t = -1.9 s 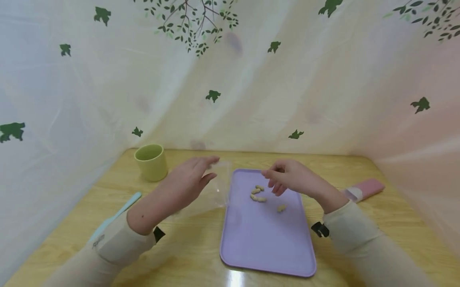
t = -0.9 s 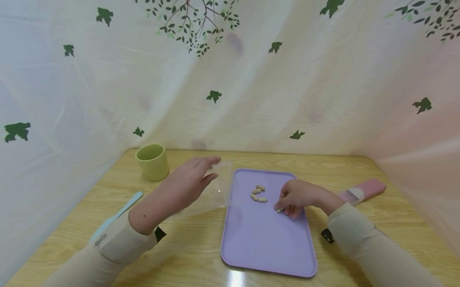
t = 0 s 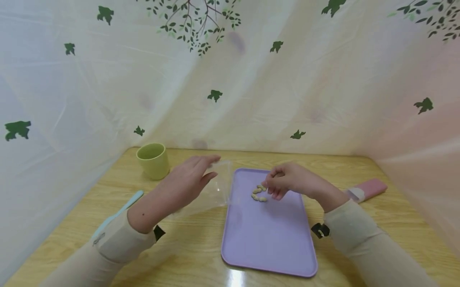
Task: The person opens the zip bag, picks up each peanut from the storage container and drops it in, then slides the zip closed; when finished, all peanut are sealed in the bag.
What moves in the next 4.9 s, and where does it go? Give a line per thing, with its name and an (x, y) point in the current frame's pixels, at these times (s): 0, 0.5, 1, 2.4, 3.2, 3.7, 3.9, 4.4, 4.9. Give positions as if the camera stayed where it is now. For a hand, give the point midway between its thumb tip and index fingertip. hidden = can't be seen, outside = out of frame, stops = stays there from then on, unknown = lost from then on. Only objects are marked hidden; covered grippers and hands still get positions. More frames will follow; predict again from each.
peanut in shell: (264, 185) (241, 187) (237, 189) hidden hidden hidden hidden hidden hidden
peanut in shell: (261, 187) hidden hidden (261, 189) (261, 187) (262, 182) (262, 181) (258, 182) (235, 191)
right hand: (265, 186) (243, 183) (240, 187) (262, 189) (261, 188) (263, 182) (263, 182) (258, 182) (238, 190)

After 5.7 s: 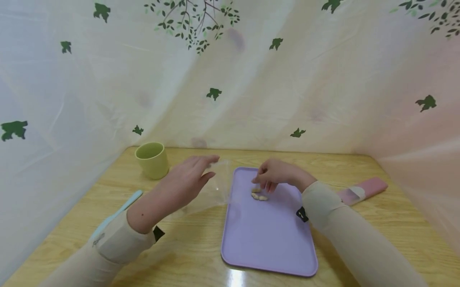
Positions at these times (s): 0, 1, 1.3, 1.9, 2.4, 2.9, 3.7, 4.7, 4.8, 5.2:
peanut in shell: (256, 191) (253, 192) (253, 191) (250, 183) (230, 189) hidden hidden hidden hidden hidden
right hand: (257, 184) (254, 194) (255, 192) (252, 187) (234, 193) (243, 181) (260, 191) (259, 208) (258, 208) (259, 199)

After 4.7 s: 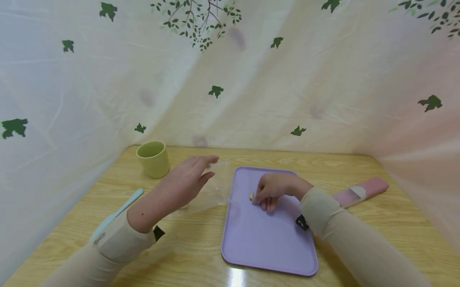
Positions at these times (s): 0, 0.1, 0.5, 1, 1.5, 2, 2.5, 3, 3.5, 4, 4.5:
peanut in shell: (257, 200) (257, 200) (255, 194) (244, 183) hidden hidden hidden hidden hidden hidden hidden
peanut in shell: (252, 196) (252, 196) (252, 196) (252, 196) (252, 196) (252, 196) (252, 196) (251, 196) (252, 195) (253, 184) (237, 186)
right hand: (258, 205) (258, 205) (259, 196) (244, 187) (235, 181) (255, 175) (255, 195) (252, 197) (254, 195) (252, 184) (236, 186)

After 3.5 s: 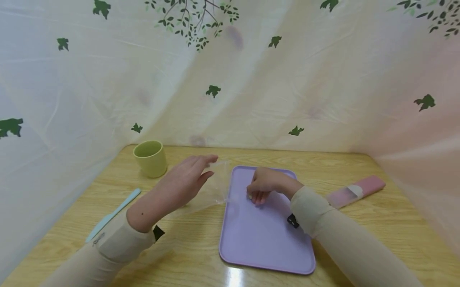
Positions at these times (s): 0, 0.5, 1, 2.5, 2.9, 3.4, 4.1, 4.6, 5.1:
clear plastic zip bag: (202, 191) (201, 190) (201, 190) (194, 184) (194, 180) (203, 182) (200, 181) stops
peanut in shell: (249, 195) (251, 185) (234, 188) hidden hidden hidden hidden hidden hidden
left hand: (215, 167) (216, 166) (215, 166) (212, 152) (208, 138) (195, 138) (179, 136) (190, 149) (192, 149)
right hand: (252, 196) (250, 185) (234, 187) (221, 191) (218, 190) (233, 177) (238, 180) (225, 170) (223, 170)

